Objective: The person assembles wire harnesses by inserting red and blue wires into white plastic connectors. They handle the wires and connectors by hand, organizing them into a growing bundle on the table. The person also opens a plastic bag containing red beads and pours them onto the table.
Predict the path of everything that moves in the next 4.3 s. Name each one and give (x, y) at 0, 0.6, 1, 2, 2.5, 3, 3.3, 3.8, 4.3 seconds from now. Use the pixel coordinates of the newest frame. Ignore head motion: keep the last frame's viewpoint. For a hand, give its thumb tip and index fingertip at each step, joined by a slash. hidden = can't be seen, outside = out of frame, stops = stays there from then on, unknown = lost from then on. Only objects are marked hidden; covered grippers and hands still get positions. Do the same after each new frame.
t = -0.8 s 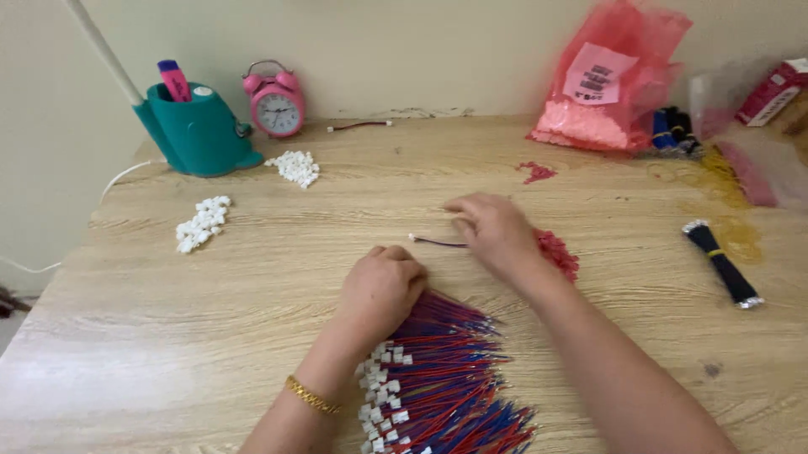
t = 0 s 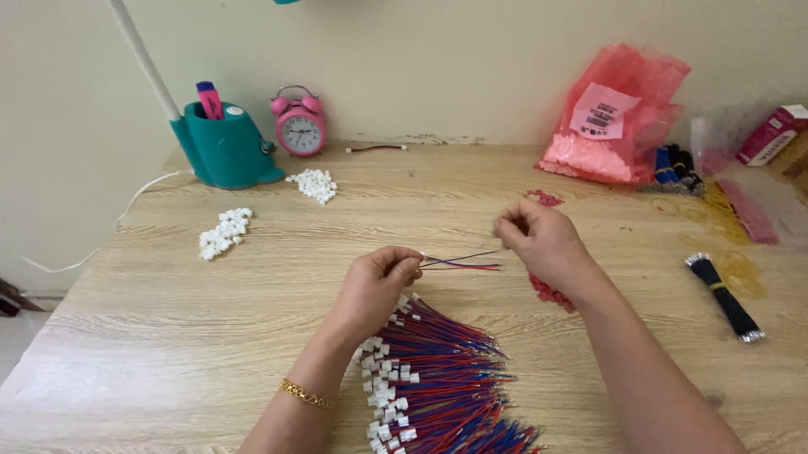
red and blue wires with white connector: (454, 262) (434, 265) (442, 264) (445, 268) (444, 265) (439, 264) stops
left hand: (416, 263)/(424, 260) (421, 261)/(428, 250) (421, 259)/(422, 239) (429, 267)/(428, 259) (422, 261)/(427, 253) (421, 261)/(421, 245) (423, 263)/(423, 245) (417, 263)/(418, 245) (409, 269)/(411, 246)
right hand: (500, 227)/(499, 225) (434, 261)/(431, 264) (432, 271)/(428, 262) (432, 272)/(430, 265) (432, 272)/(430, 262) (437, 268)/(427, 259) (433, 271)/(423, 260) (433, 277)/(423, 263) (439, 275)/(430, 264)

